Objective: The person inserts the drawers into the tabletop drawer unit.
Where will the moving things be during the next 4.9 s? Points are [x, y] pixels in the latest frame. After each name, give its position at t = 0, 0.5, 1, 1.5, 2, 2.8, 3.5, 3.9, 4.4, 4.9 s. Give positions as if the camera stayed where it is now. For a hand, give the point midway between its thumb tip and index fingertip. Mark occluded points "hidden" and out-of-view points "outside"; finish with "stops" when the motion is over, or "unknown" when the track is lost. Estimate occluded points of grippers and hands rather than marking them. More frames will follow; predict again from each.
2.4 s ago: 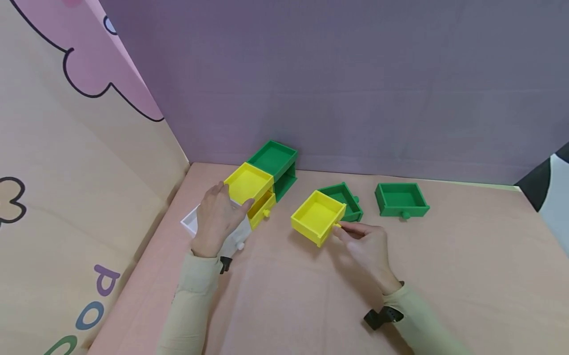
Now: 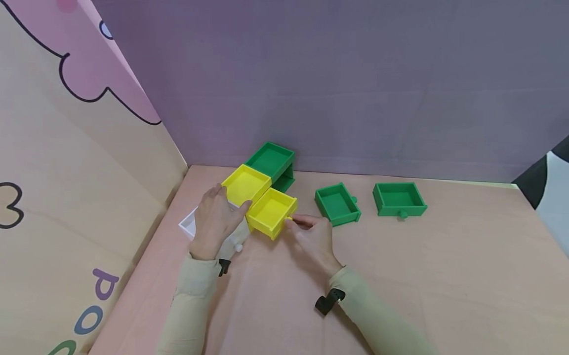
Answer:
right hand: [298, 217] [296, 216] [295, 215] [295, 216] [294, 217] [292, 212] [288, 211] [287, 210] [283, 208] [280, 206]

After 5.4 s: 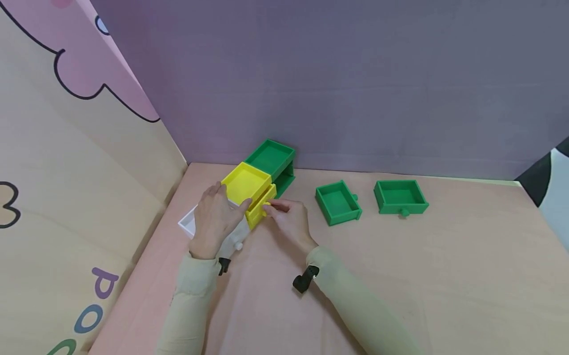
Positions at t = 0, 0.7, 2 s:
left hand: [250, 193] [250, 194] [272, 173]
right hand: [276, 202] [273, 201] [318, 196]

